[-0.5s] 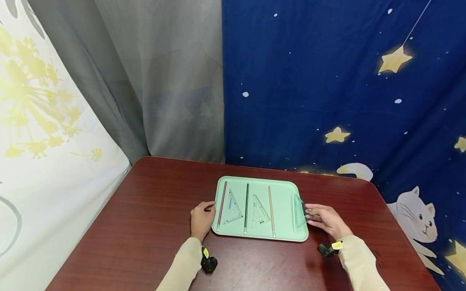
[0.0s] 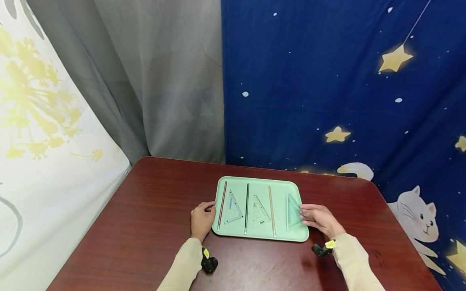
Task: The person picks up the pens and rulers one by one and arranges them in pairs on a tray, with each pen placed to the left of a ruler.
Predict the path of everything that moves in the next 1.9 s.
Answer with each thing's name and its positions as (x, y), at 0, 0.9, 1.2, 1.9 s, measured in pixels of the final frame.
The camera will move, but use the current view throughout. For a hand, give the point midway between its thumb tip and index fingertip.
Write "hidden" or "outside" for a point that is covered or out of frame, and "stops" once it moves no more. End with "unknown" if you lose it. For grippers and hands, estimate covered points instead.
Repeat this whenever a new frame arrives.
right hand: (297, 211) (289, 215) stops

